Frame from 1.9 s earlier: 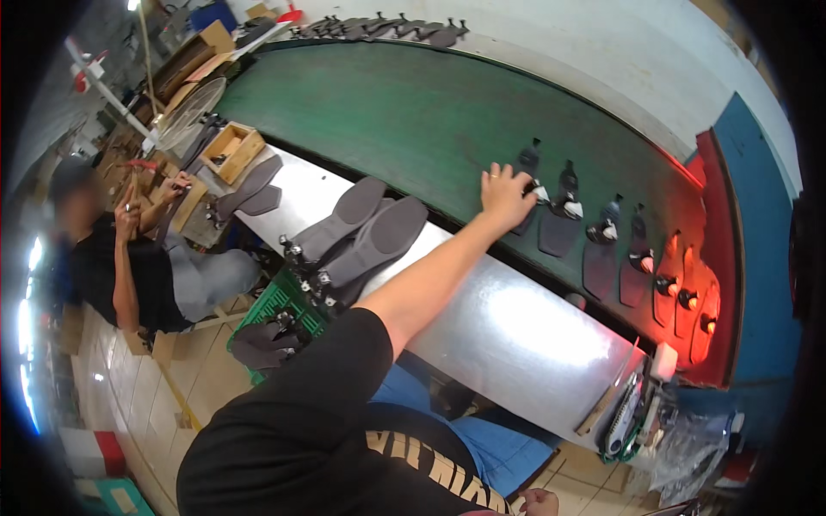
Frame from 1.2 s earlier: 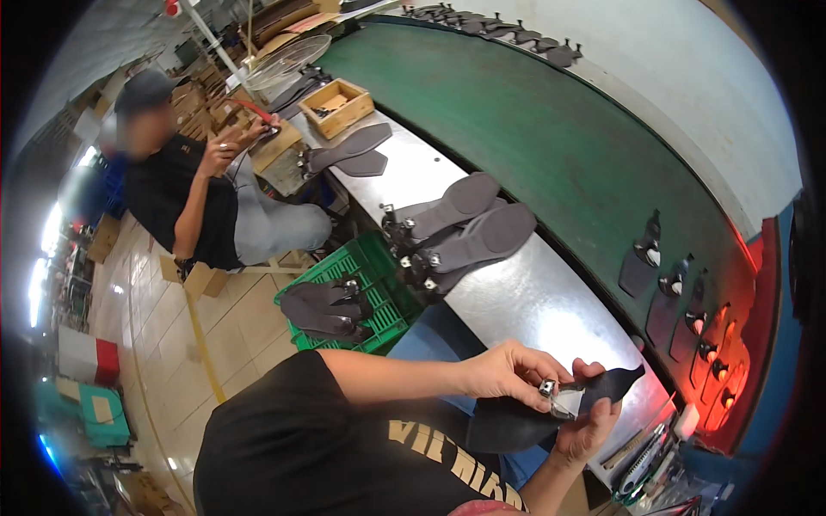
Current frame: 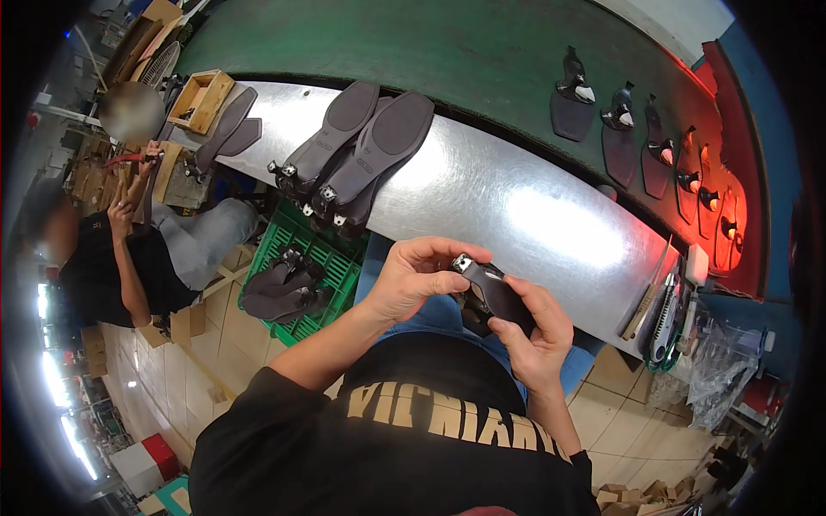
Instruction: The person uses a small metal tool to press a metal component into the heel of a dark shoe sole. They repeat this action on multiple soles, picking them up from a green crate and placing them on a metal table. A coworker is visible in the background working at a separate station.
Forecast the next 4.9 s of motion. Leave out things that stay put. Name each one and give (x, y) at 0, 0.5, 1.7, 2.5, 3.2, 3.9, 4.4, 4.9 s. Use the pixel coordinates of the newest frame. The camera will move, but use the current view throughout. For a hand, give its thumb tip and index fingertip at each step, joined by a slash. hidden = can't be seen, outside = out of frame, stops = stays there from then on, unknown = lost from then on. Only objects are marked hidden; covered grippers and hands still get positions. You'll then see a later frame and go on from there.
dark shoe sole with heel: (503, 301) (502, 306) (505, 320) (507, 313) (502, 314) (503, 305) (498, 311) (497, 318)
left hand: (461, 282)/(474, 251) (459, 286)/(470, 258) (445, 304)/(470, 289) (461, 286)/(489, 260) (469, 288)/(490, 267) (468, 269)/(491, 261) (474, 282)/(486, 282) (483, 297)/(488, 296)
right hand: (492, 322)/(509, 280) (493, 324)/(507, 283) (492, 332)/(503, 290) (501, 311)/(502, 292) (485, 326)/(494, 304) (502, 305)/(513, 292) (494, 304)/(505, 296) (492, 312)/(503, 308)

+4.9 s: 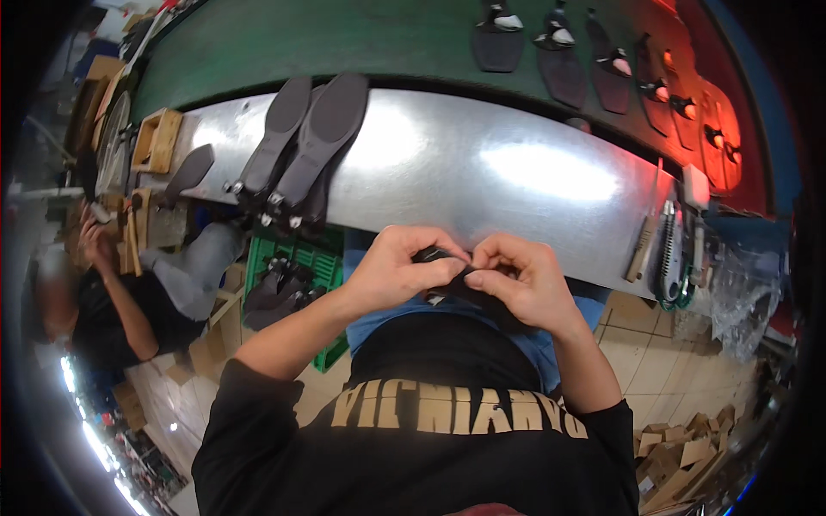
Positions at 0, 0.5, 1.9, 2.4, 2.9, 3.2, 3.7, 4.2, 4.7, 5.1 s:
dark shoe sole with heel: (478, 286) (486, 215) (498, 214) (505, 176) (453, 118) (481, 118) (479, 151) (265, 90) (267, 134) (267, 134)
metal awl with wooden handle: (645, 230) (652, 189) (468, 260) (440, 293) (471, 243) (462, 267) (453, 232) (528, 155) (639, 194) (641, 220)
left hand: (457, 267)/(463, 264) (404, 228)/(423, 212) (347, 190)/(436, 217) (359, 166)/(418, 197) (393, 166)/(445, 189) (403, 160)/(453, 177) (424, 180)/(450, 199) (230, 110)/(242, 107) (236, 153)/(229, 155) (453, 17)/outside
right hand: (471, 281)/(483, 274) (642, 210)/(655, 185) (480, 272)/(469, 258) (455, 295)/(450, 289) (478, 254)/(477, 255) (461, 285)/(460, 285) (438, 236)/(436, 208) (547, 188)/(531, 156) (641, 197)/(643, 176) (561, 186)/(556, 165)

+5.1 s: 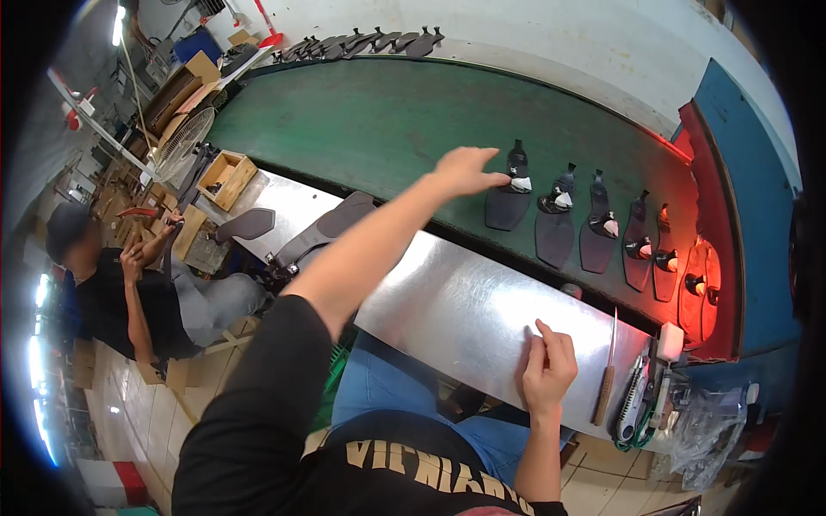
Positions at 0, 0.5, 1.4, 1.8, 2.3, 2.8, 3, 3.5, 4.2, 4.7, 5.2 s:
dark shoe sole with heel: (508, 193) (522, 191) (483, 391) (461, 393) (460, 396) (462, 406) (465, 412) (466, 407) (467, 404) (467, 396) (468, 403)
left hand: (502, 181)/(493, 151) (522, 190)/(517, 178) (422, 368)/(434, 347) (420, 377)/(436, 352) (422, 382)/(439, 357) (420, 393)/(440, 374) (416, 398)/(442, 384) (429, 382)/(456, 363) (431, 384)/(459, 364) (435, 378)/(458, 359) (436, 374)/(457, 368)
right hand: (545, 341)/(545, 325) (544, 338)/(543, 324) (466, 415)/(500, 407) (455, 414)/(472, 382) (457, 414)/(467, 385) (458, 415)/(462, 387) (455, 417)/(461, 389) (458, 407)/(460, 392) (449, 414)/(454, 396) (448, 408)/(454, 397) (463, 399)/(470, 394)

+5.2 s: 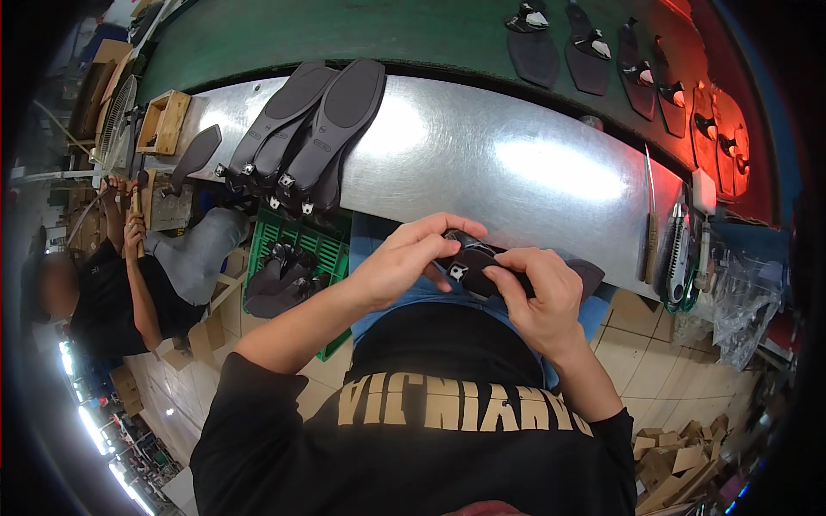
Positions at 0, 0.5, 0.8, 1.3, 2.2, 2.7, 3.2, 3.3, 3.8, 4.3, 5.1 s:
dark shoe sole with heel: (503, 272) (503, 282) (489, 298) (574, 214) (559, 175) (580, 206) (580, 206) (580, 206) (580, 206) (580, 206) (564, 208)
metal awl with wooden handle: (652, 222) (652, 222) (652, 222) (652, 222) (652, 222) (652, 222) (652, 222) (652, 222) (652, 222) (652, 222) (645, 186)
bunch of dark heeled soles: (284, 283) (284, 283) (284, 283) (284, 283) (289, 309) (271, 196) (766, 219) hidden hidden hidden hidden
left hand: (454, 243)/(477, 230) (473, 266)/(481, 258) (455, 262)/(465, 263) (277, 305)/(251, 262) (289, 333)/(282, 318) (321, 296)/(287, 231) (612, 288)/(638, 220) (573, 270)/(598, 227) (518, 252)/(527, 231) (498, 158)/(496, 125) (429, 158)/(455, 169)
right hand: (496, 269)/(504, 260) (490, 273)/(499, 265) (496, 281)/(502, 278) (581, 190)/(579, 197) (570, 150)/(574, 137) (402, 347)/(407, 247) (746, 349)/(768, 294) unknown

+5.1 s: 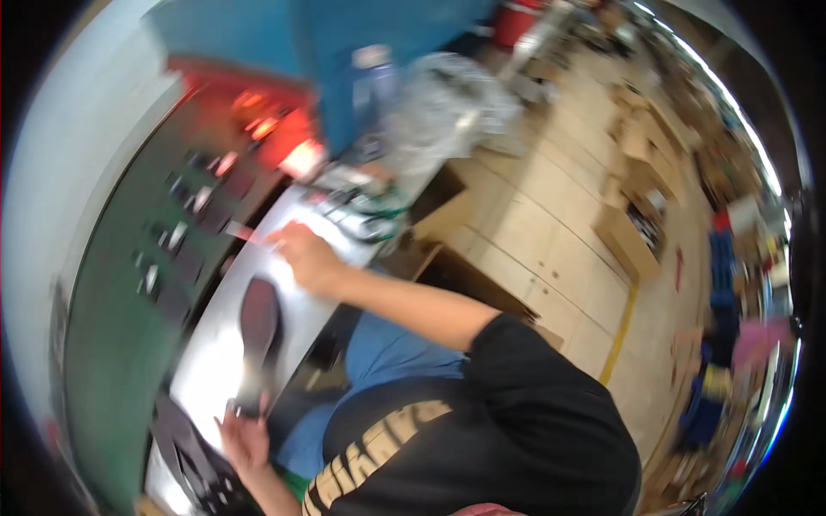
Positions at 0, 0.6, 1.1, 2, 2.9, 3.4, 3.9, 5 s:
dark shoe sole with heel: (257, 346) (240, 347) (241, 334) (246, 367) (192, 416) (191, 409) (197, 375) (153, 461)
metal awl with wooden handle: (277, 243) (289, 399) (283, 377) (285, 392) (276, 399) (277, 402) (274, 395) (242, 325)
left hand: (218, 405)/(233, 390) (247, 387)/(262, 368) (244, 382)/(261, 373) (211, 417)/(254, 395) (209, 409)/(238, 406) (210, 411)/(237, 399) (206, 402)/(239, 374) (158, 464)/(159, 452)
right hand: (288, 256)/(275, 247) (298, 395)/(272, 359) (296, 378)/(269, 364) (287, 391)/(280, 392) (286, 399)/(281, 399) (283, 400)/(281, 399) (287, 405)/(277, 404) (248, 325)/(231, 326)

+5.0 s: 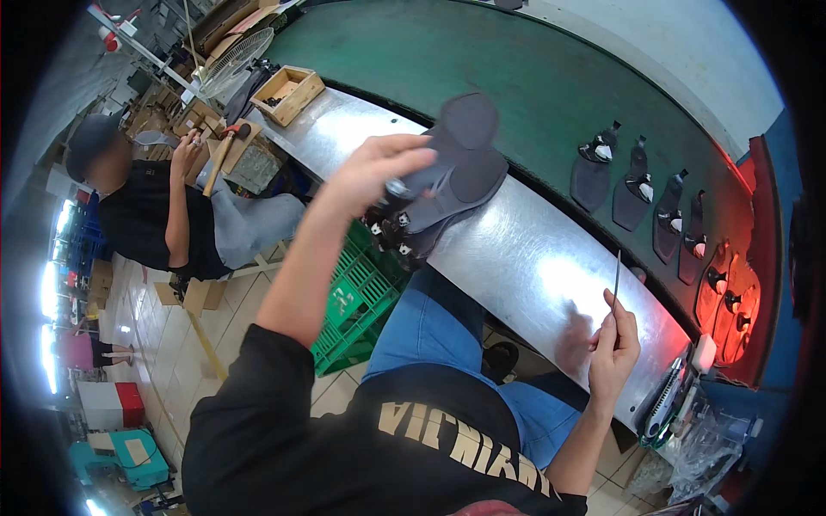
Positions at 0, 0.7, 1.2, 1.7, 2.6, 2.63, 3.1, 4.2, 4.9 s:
dark shoe sole with heel: (441, 148) (425, 153) (415, 156) stops
dark shoe sole with heel: (594, 169) (594, 169) (594, 170) (615, 282) (561, 355) (561, 355) (552, 357) (553, 363) (550, 375)
metal awl with wooden handle: (613, 313) (647, 351) stops
left hand: (431, 151)/(436, 148) (556, 157)/(540, 131) (592, 167)/(581, 157) (599, 253)/(602, 234) (518, 328)/(534, 303) (518, 329)/(533, 304) (517, 336)/(534, 314) (512, 345)/(536, 320) (497, 349)/(530, 346)
right hand: (611, 319)/(609, 295) (633, 319)/(647, 296) (609, 309)/(615, 294) (621, 332)/(624, 320) (542, 369)/(571, 336) (542, 371)/(570, 337) (539, 373)/(554, 349) (542, 374)/(556, 345) (533, 381)/(550, 350)

